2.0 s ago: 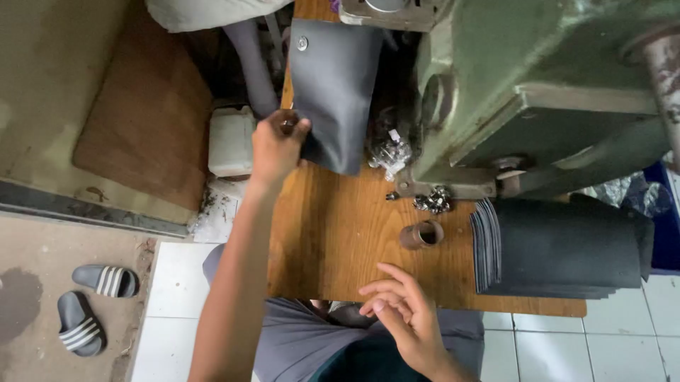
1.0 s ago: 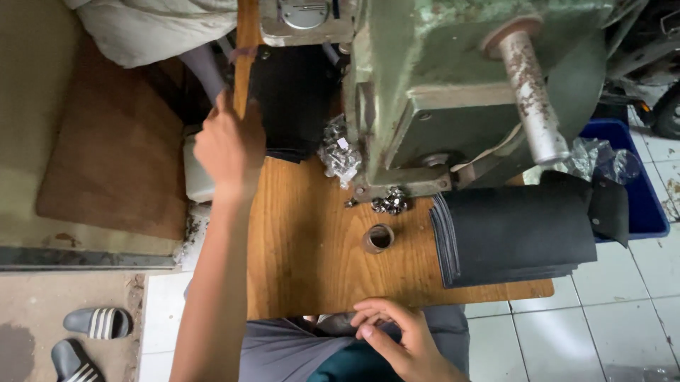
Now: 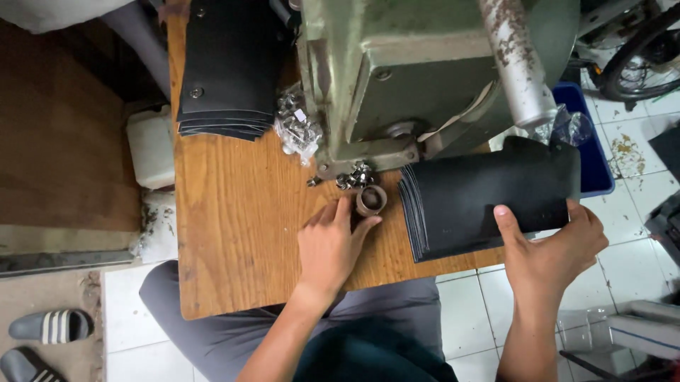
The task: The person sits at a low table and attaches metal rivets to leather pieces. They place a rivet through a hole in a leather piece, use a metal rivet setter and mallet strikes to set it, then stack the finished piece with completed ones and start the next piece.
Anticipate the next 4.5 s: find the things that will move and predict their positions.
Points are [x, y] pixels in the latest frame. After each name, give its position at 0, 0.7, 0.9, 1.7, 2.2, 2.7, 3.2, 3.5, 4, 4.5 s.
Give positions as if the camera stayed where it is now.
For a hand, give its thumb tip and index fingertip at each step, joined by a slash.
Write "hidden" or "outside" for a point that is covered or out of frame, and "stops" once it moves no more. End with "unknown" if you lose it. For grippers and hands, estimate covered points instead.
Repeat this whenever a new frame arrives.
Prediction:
black leather piece with blue back: [491, 199] [491, 201] [493, 201] [262, 261] [246, 241] [236, 243] stops
round metal snap rivet: hidden hidden hidden hidden hidden [297, 249] [286, 268] [285, 275] [296, 288] [273, 277]
left hand: [375, 216]/[350, 202] [340, 258]/[344, 251] [387, 273]/[394, 270] [218, 280]/[186, 266] [224, 263]/[186, 251] [248, 272]/[249, 254] [284, 277]/[282, 267] [276, 279]/[275, 288] [290, 274]/[293, 288] [265, 261]/[268, 285]
right hand: [501, 211]/[563, 206] [494, 205]/[562, 204] [500, 211]/[565, 208] [338, 263]/[348, 241] [313, 201]/[315, 181] [317, 243]/[293, 239] [300, 265]/[287, 251] [298, 279]/[296, 273] [303, 293]/[299, 294] [329, 245]/[326, 248]

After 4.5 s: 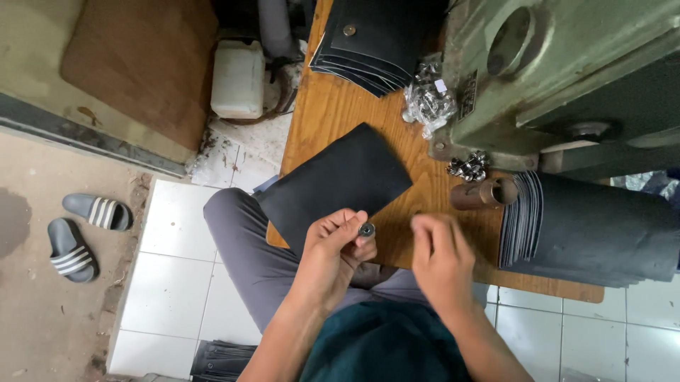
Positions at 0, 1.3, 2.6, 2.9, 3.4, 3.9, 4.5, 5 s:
black leather piece with blue back: [335, 186] [335, 186] [337, 185] [338, 182] [353, 181] [341, 162] [333, 166] [336, 170]
round metal snap rivet: [367, 229] [383, 256] [333, 245] [329, 249] [339, 241] [334, 228] [314, 221] [311, 217]
round metal snap rivet: hidden [442, 179] [442, 179] [442, 179] [442, 179] [442, 179] [437, 175] [383, 219]
left hand: [362, 211]/[359, 234] [378, 253]/[372, 259] [291, 231]/[292, 221] [299, 236]/[300, 220] [307, 243]/[302, 233] [322, 241]/[302, 217] [308, 222]/[269, 203] [310, 237]/[314, 223]
right hand: [416, 219]/[411, 221] [380, 265]/[389, 251] [332, 245]/[333, 246] [328, 247]/[330, 248] [343, 242]/[357, 230] [340, 233]/[354, 225] [421, 197]/[443, 176] [384, 225]/[389, 219]

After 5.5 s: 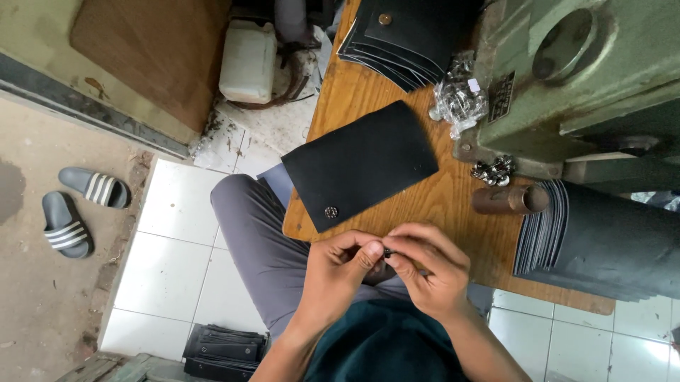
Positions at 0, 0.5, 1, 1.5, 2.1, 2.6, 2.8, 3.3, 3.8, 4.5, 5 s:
black leather piece with blue back: [359, 166] [359, 166] [359, 166] [358, 164] [324, 187] [341, 210] [358, 219] [324, 208] [321, 212] [312, 208] [350, 221]
round metal snap rivet: [330, 212] [330, 212] [330, 212] [330, 214] [282, 242] [327, 283] [359, 296] [282, 271] [277, 273] [262, 253] [295, 215]
round metal snap rivet: [386, 253] [395, 251] [399, 243] [421, 207] [391, 211] [411, 210] [422, 207] [402, 224] [392, 229] [384, 226] [393, 181]
left hand: [378, 247]/[384, 253] [393, 250]/[395, 251] [391, 242]/[389, 257] [316, 206]/[293, 190] [253, 227]/[248, 207] [295, 346]/[335, 217] [340, 374]/[361, 234] [365, 229]/[362, 224] [362, 233]/[365, 231] [345, 221]/[348, 212] [352, 300]/[361, 275]
right hand: [386, 257]/[386, 240] [394, 256]/[394, 243] [393, 251]/[396, 234] [423, 211]/[429, 193] [397, 218]/[394, 209] [415, 217]/[416, 208] [424, 206]/[421, 201] [404, 235]/[404, 223] [396, 236]/[402, 212] [391, 227]/[421, 177] [399, 182]/[406, 166]

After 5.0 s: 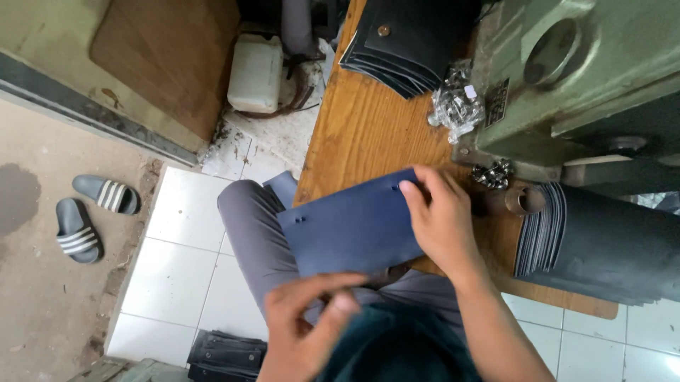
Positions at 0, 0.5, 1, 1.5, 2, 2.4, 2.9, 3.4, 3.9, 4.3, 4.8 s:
black leather piece with blue back: [353, 226] [363, 222] [378, 203] [371, 210] [366, 207] [368, 206] [370, 211] [367, 207] [371, 190] [356, 205] [358, 211]
rusty metal tube setter: [509, 202] [512, 202] [514, 219] [359, 205] [327, 212] [319, 224] [353, 195] [341, 191] [309, 219] [406, 188] [410, 222]
round metal snap rivet: [300, 220] [307, 214] [315, 212] [325, 209] hidden hidden hidden hidden hidden [308, 211] hidden
round metal snap rivet: [396, 188] [395, 176] [393, 152] hidden hidden hidden hidden hidden hidden [386, 147] [398, 173]
left hand: [354, 305]/[364, 280] [294, 235]/[305, 252] [329, 228]/[310, 206] [332, 230]/[312, 204] [330, 232]/[307, 204] [326, 232]/[305, 203] [328, 231]/[306, 201] [327, 236]/[277, 201] [319, 234]/[268, 202] [312, 234]/[286, 200] [369, 216]/[370, 176]
right hand: [403, 189]/[409, 173] [483, 194]/[540, 174] [513, 215]/[552, 205] [339, 221]/[356, 183] [313, 220]/[311, 195] [316, 225]/[288, 205] [334, 212]/[349, 170] [339, 187]/[356, 165] [289, 231]/[293, 198] [391, 188]/[414, 163] [386, 228]/[415, 204]

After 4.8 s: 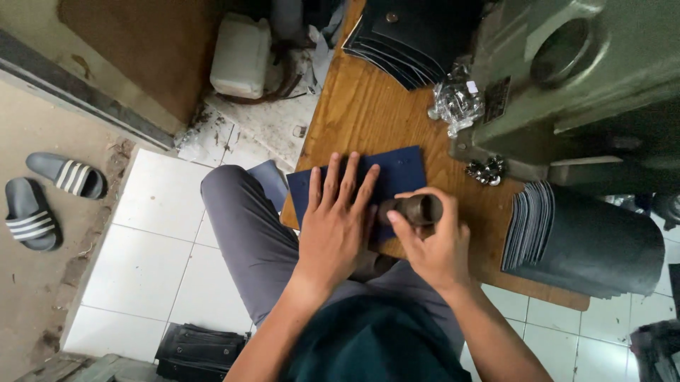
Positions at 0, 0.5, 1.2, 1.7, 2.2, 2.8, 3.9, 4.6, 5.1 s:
rusty metal tube setter: [411, 210] [424, 160] [438, 154] [436, 151] [417, 154] [424, 159] [454, 149] [417, 156] [431, 159]
left hand: [371, 203]/[376, 162] [382, 209]/[382, 168] [381, 208]/[381, 166] [382, 207]/[381, 166] [383, 209]/[374, 160] [384, 208]/[372, 160] [382, 210]/[370, 160] [383, 208]/[371, 159] [385, 199]/[368, 152]
right hand: [388, 215]/[418, 192] [409, 175]/[424, 145] [421, 161]/[447, 136] [435, 147]/[451, 134] [396, 164]/[425, 141] [401, 163]/[434, 142] [431, 153]/[464, 130] [396, 165]/[416, 137] [413, 164]/[439, 138]

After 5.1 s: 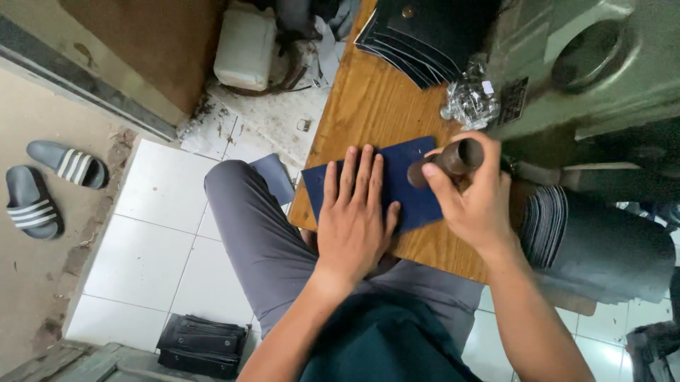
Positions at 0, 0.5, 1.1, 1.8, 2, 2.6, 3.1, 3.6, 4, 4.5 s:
black leather piece with blue back: [374, 191] [379, 192] [384, 193] [379, 194] [376, 196] [376, 196] [382, 203] [351, 165] [359, 185] [434, 44]
rusty metal tube setter: [446, 162] [407, 163] [365, 159] [348, 164] [331, 167] [398, 149] [511, 193] stops
round metal snap rivet: [321, 177] [338, 173] [341, 175] [335, 177] [333, 178] [327, 180] [322, 179] [360, 237] [378, 244] [435, 110]
round metal snap rivet: [419, 152] hidden hidden hidden hidden hidden [426, 174] [403, 128] [398, 136] [472, 10]
left hand: [396, 201]/[379, 153] [325, 176]/[308, 152] [322, 174]/[310, 155] [374, 235]/[357, 198] [376, 235]/[355, 198] [378, 239]/[357, 198] [346, 239]/[355, 210] [299, 214]/[312, 204] [327, 231]/[315, 205] [391, 76]/[389, 46]
right hand: [426, 167]/[455, 140] [390, 169]/[413, 144] [350, 168]/[370, 138] [329, 176]/[351, 141] [321, 184]/[327, 148] [379, 154]/[403, 126] [491, 188]/[539, 178] [421, 224]/[417, 183] [397, 216]/[400, 185] [432, 240]/[431, 202]

